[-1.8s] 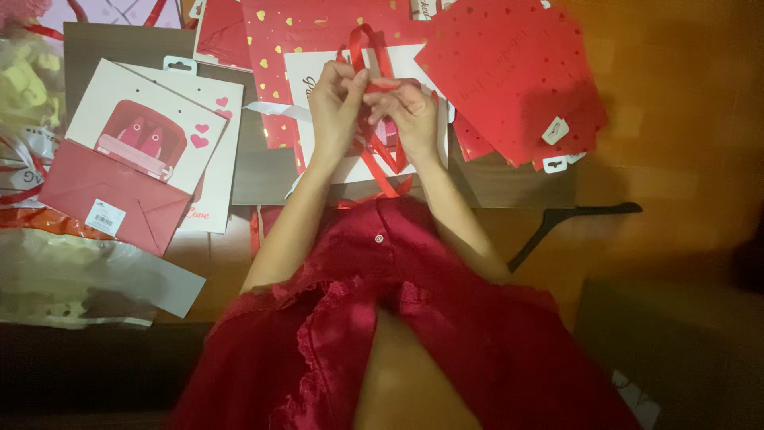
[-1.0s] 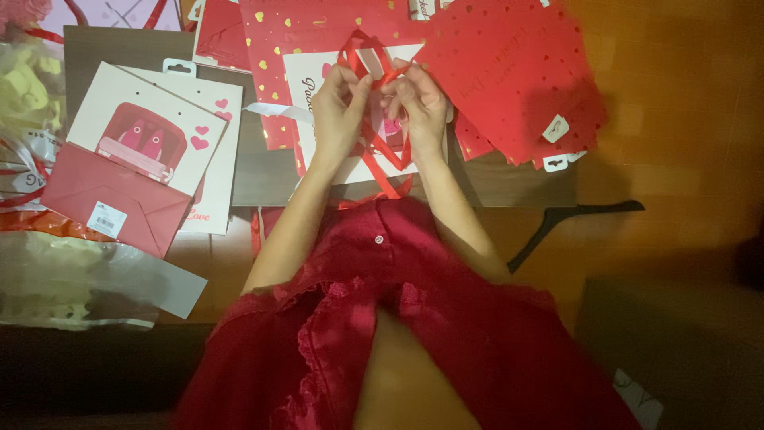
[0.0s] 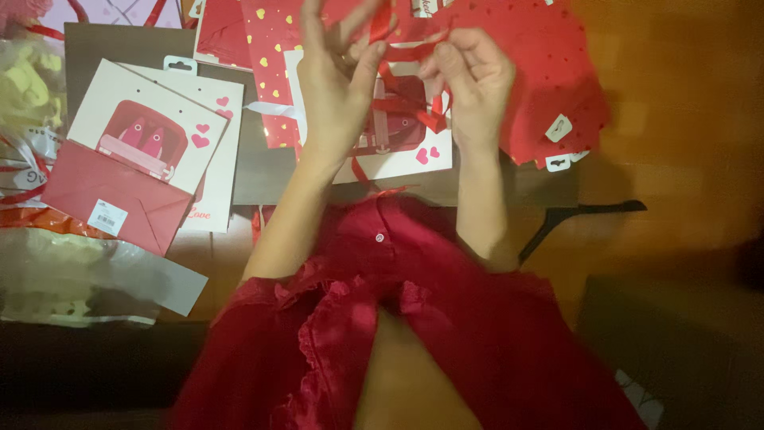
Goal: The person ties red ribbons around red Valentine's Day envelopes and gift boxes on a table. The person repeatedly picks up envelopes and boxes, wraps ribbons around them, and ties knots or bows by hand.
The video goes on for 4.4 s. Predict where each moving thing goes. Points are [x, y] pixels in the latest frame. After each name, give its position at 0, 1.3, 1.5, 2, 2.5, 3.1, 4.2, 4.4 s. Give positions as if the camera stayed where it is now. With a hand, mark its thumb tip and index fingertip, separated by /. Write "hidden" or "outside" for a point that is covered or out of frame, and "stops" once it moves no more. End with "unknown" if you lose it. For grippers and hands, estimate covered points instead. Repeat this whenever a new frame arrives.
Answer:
bunch of red ribbons: [396, 62] [409, 57] [400, 58] [386, 76] [398, 92] [313, 83] [358, 113] [359, 100]
white satin ribbon: [277, 110] [277, 110] [277, 110] [277, 110] [277, 110] hidden hidden [418, 92]
left hand: [377, 40]/outside [399, 66]/[409, 82] [403, 76]/[413, 84] [384, 68]/[407, 61] [398, 82]/[417, 75] [282, 49]/[313, 78] [326, 36]/[355, 32] [337, 39]/[365, 33]
right hand: [443, 46]/[436, 45] [408, 62]/[400, 69] [407, 64]/[395, 60] [435, 45]/[430, 22] [411, 58]/[410, 24] [342, 107]/[347, 99] [385, 80]/[381, 76] [422, 43]/[423, 45]

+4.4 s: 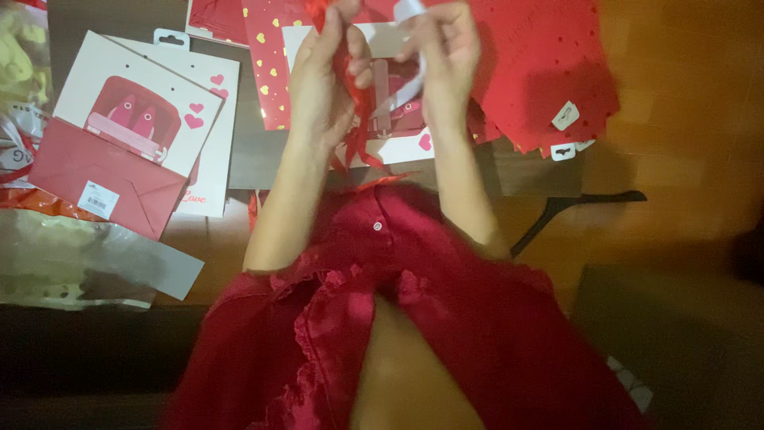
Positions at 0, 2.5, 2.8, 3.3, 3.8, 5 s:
white "Packed with Love" gift bag: [375, 94] [375, 94] [355, 90] [365, 107] [352, 92] [351, 94]
stack of red heart-patterned gift bags: [531, 64] [531, 64] [531, 64] [534, 103] [544, 98] [535, 95]
red ribbon bag handle: [440, 92] [440, 92] [440, 92] [435, 102] [422, 95] [402, 92]
left hand: [327, 13]/[358, 7] outside [425, 66]/[424, 12] [440, 111]/[422, 56] [412, 82]/[404, 61] [394, 59]/[397, 45]
right hand: [420, 21]/[421, 23] outside [461, 19]/outside [450, 90]/[477, 55] [455, 95]/[458, 72] [406, 111]/[432, 66]

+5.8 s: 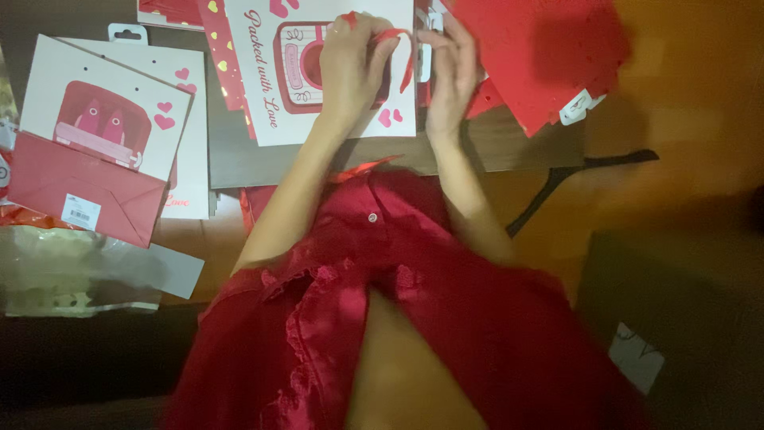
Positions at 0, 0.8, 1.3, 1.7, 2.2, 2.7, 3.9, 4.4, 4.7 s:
red ribbon bag handle: [403, 50] [384, 42] [378, 43] [364, 59] [373, 72] [381, 70] [374, 41] [368, 51] [366, 51]
left hand: [394, 40]/[386, 32] [377, 40]/[375, 29] [356, 38]/[374, 27] [371, 37]/[364, 22] [377, 51]/[380, 30] [377, 44]/[376, 29] [397, 71]/[386, 61] [376, 64]/[367, 63] [374, 65]/[364, 67]
right hand: [446, 46]/[446, 17] [402, 39]/[394, 19] [392, 41]/[392, 28] [378, 40]/[380, 32] [392, 36]/[398, 22] [398, 31]/[401, 22] [414, 42]/[404, 29] [396, 83]/[398, 67] [397, 85]/[400, 72]

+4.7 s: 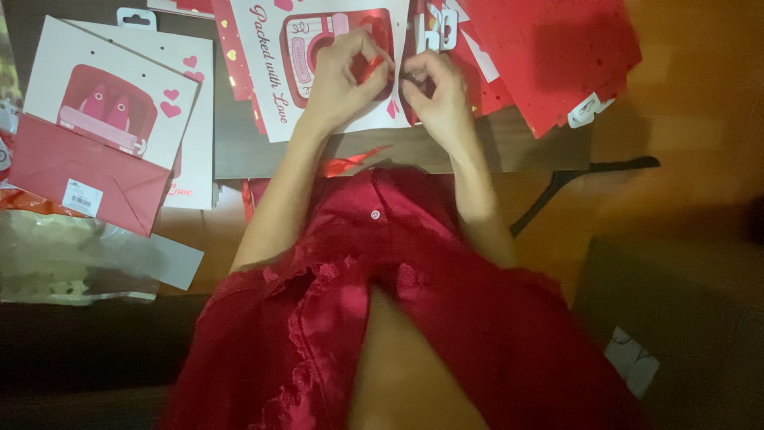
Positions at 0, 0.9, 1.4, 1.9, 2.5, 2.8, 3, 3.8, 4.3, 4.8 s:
white "Packed with Love" gift bag: [326, 57] [321, 55] [321, 56] [321, 56] [331, 61] [380, 31] [352, 22] [331, 54] stops
red ribbon bag handle: [377, 50] [372, 37] [374, 43] [379, 45] [379, 98] [299, 17] [291, 64] [357, 19] [367, 92] [335, 21]
white ribbon bag handle: hidden hidden hidden hidden hidden hidden hidden [409, 54] [380, 63] [373, 9]
left hand: [384, 65]/[374, 67] [392, 81]/[386, 78] [391, 80]/[384, 79] [389, 74]/[380, 73] [378, 58]/[382, 54] [343, 77]/[361, 65] [348, 118]/[368, 101] [406, 64]/[399, 67] [356, 54]/[370, 23] [408, 62]/[401, 29]
right hand: [406, 86]/[410, 73] [407, 90]/[408, 75] [412, 89]/[409, 83] [414, 81]/[411, 78] [410, 51]/[412, 50] [454, 54]/[450, 45] [451, 72]/[447, 70] [400, 88]/[424, 25] [383, 81]/[405, 19] [417, 70]/[446, 11]

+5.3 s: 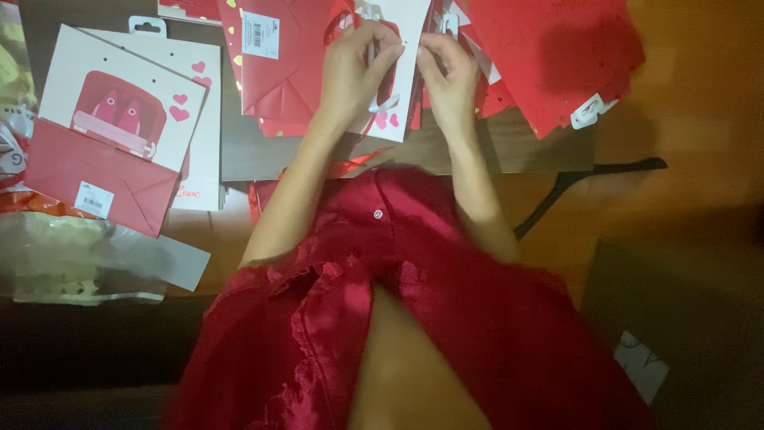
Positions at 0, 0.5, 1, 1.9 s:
white ribbon bag handle: [374, 24] [374, 96] [375, 39] [377, 30]
left hand: [398, 50]/[390, 46] [388, 42]/[383, 39] [379, 38]/[375, 40] [401, 90]/[383, 80]
right hand: [421, 51]/[415, 43] [409, 40]/[409, 30] [402, 42]/[403, 34] [427, 59]/[416, 43]

